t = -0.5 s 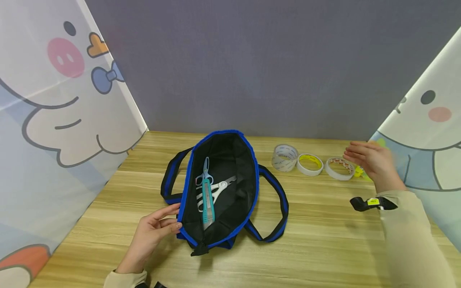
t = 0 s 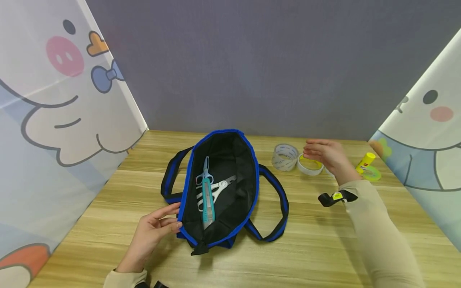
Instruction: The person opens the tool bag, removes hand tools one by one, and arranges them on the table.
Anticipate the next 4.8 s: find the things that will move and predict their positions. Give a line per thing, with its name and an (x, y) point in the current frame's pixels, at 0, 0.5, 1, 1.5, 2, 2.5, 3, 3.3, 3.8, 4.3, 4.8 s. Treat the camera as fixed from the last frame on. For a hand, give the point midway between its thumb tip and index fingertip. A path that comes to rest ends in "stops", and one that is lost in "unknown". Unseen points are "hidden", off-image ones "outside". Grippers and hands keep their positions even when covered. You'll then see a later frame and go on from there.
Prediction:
teal utility knife: (208, 203) (208, 203) (208, 203) (208, 203) (208, 203) (207, 204) (208, 201) (211, 197) (215, 186) (228, 182) (249, 186)
right hand: (310, 143) (269, 144) (228, 159) (211, 183) (205, 183) (205, 193) (205, 194) (209, 188) (213, 176) (226, 171) (247, 174)

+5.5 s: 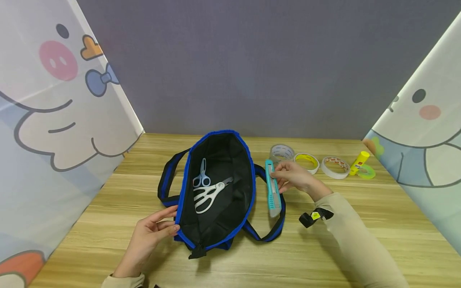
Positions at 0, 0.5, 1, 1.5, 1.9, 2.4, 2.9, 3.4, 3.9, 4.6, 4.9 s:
teal utility knife: (273, 188) (290, 187) (295, 191) (296, 195) stops
right hand: (273, 177) (292, 178) (298, 183) (298, 186) (297, 188) (297, 188) (298, 185) (294, 179) (277, 170) (226, 165) (207, 169)

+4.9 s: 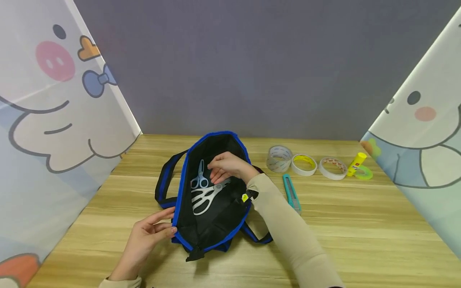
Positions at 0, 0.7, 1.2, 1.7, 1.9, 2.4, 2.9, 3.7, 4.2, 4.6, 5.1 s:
pink utility knife: hidden hidden hidden (193, 192) (195, 190) (200, 186) (208, 191) (214, 187) (230, 185) (251, 184) (279, 185)
right hand: (205, 170) (189, 188) (188, 190) (190, 189) (194, 186) (207, 173) (204, 171) (210, 167) (229, 163) (252, 161) (278, 163)

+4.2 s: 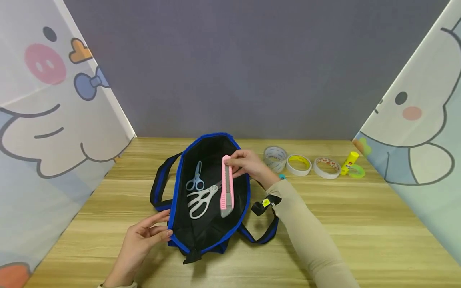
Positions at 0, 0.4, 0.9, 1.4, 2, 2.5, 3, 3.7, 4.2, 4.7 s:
pink utility knife: (227, 186) (247, 185) (275, 185) (295, 190) (304, 197) stops
right hand: (225, 164) (248, 162) (274, 163) (294, 170) (302, 179) (297, 181) (297, 185) (301, 179) (283, 169) (252, 165)

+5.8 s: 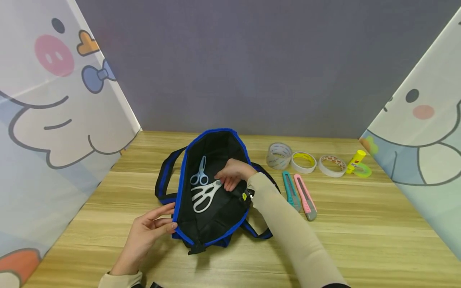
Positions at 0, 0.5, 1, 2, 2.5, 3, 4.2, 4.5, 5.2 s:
white scissors: (212, 190) (212, 189) (213, 188) (212, 180) (216, 168) (225, 167) (266, 169) (283, 173) (308, 182)
right hand: (217, 185) (215, 182) (211, 184) (211, 178) (215, 164) (224, 163) (269, 163) (286, 167) (312, 179)

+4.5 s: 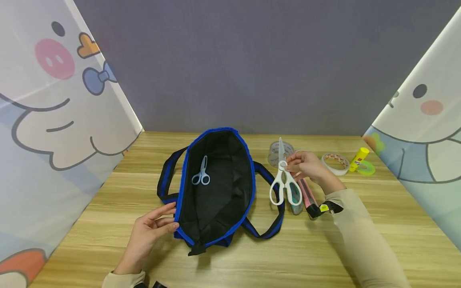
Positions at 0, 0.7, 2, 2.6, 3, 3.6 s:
white scissors: (284, 172) (309, 181) (329, 201) (325, 201) stops
right hand: (287, 166) (314, 178) (335, 200) (333, 200) (333, 199) (316, 182)

